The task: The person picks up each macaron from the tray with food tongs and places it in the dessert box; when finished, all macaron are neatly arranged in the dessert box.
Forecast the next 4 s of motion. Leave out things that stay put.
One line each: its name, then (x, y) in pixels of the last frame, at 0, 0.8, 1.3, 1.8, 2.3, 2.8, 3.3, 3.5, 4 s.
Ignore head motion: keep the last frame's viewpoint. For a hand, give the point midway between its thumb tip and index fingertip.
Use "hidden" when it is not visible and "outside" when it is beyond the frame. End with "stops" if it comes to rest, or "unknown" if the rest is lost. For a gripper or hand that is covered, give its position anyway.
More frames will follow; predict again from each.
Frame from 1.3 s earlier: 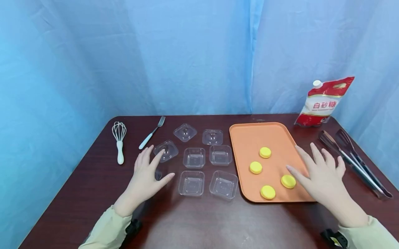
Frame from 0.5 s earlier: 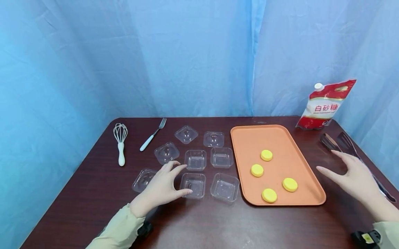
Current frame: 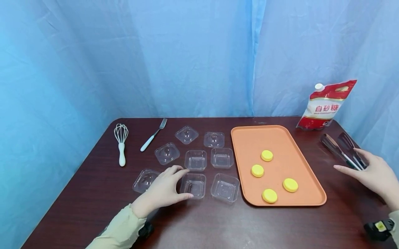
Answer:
metal food tongs: (351, 158) (351, 158) (355, 163) (355, 162) (356, 161) (354, 161) (343, 160) (338, 162) (329, 169)
right hand: (348, 156) (357, 160) (355, 159) (358, 160) (360, 159) (350, 156) (337, 158) (332, 161) (323, 169)

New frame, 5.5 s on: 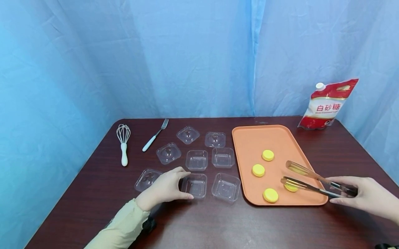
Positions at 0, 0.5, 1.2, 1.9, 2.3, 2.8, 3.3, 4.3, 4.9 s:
metal food tongs: (325, 187) (322, 190) (323, 188) (322, 185) (319, 180) (310, 177) (293, 175) (253, 175) (239, 175)
yellow macaron: (291, 185) (291, 185) (291, 183) (289, 178) (286, 173) (276, 170) (259, 170) (220, 175) (207, 176)
right hand: (329, 191) (326, 194) (326, 190) (326, 187) (324, 182) (315, 179) (296, 177) (253, 176) (240, 174)

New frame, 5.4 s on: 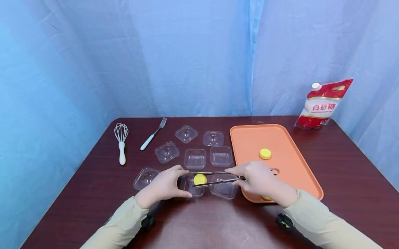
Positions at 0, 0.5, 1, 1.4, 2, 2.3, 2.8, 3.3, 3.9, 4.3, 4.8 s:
metal food tongs: (229, 176) (227, 176) (224, 176) (224, 175) (224, 176) (227, 174) (237, 170) (258, 169) (290, 177) (303, 187) (305, 192)
left hand: (194, 183) (194, 183) (194, 183) (194, 183) (195, 184) (195, 183) (194, 183) (194, 182) (194, 180) (196, 176) (202, 174)
right hand: (232, 174) (229, 174) (226, 174) (226, 174) (227, 175) (229, 173) (239, 169) (258, 171) (291, 179) (305, 188) (306, 193)

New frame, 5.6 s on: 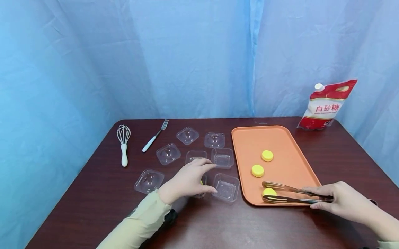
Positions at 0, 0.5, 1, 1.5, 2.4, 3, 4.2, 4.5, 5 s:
metal food tongs: (306, 196) (306, 196) (305, 196) (305, 195) (303, 189) (295, 183) (271, 182) (269, 183) (266, 182)
yellow macaron: (270, 195) (269, 195) (269, 194) (269, 194) (265, 185) (257, 177) (234, 181) (232, 181) (230, 181)
left hand: (220, 177) (227, 184) (229, 188) stops
right hand: (307, 196) (308, 197) (307, 197) (307, 196) (306, 190) (297, 185) (270, 182) (269, 183) (265, 182)

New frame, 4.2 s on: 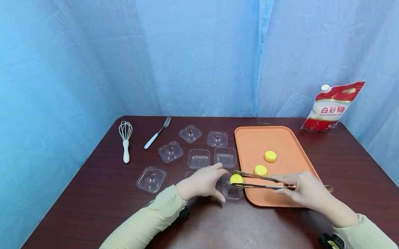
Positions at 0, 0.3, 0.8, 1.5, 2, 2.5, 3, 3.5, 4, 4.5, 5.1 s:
metal food tongs: (274, 183) (272, 184) (269, 183) (271, 183) (275, 181) (284, 178) (293, 175) (295, 178) stops
yellow macaron: (236, 181) (235, 181) (232, 181) (227, 191) stops
left hand: (230, 187) (230, 187) (229, 187) (230, 187) (230, 187) (230, 186) (228, 177) (217, 165) (203, 156) (197, 152) (198, 153)
right hand: (273, 183) (272, 184) (268, 183) (271, 183) (274, 183) (285, 178) (293, 175) (295, 180) (296, 181) stops

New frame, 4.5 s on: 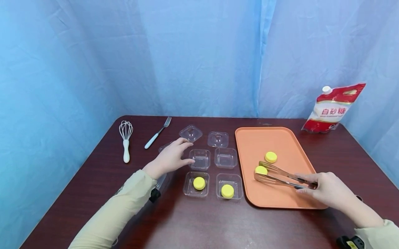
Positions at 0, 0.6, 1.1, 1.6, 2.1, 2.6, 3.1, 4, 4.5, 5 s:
metal food tongs: (297, 181) (298, 181) (298, 181) (298, 181) (298, 181) (298, 181) (296, 176) (287, 167) (265, 159) (245, 157)
yellow macaron: (261, 172) (261, 172) (261, 172) (261, 172) (261, 172) (261, 172) (255, 168) (247, 157) (226, 153) (210, 154)
left hand: (197, 153) (198, 153) (201, 157) (201, 160) stops
right hand: (297, 184) (297, 184) (298, 184) (298, 184) (297, 184) (297, 182) (296, 178) (288, 168) (265, 160) (246, 157)

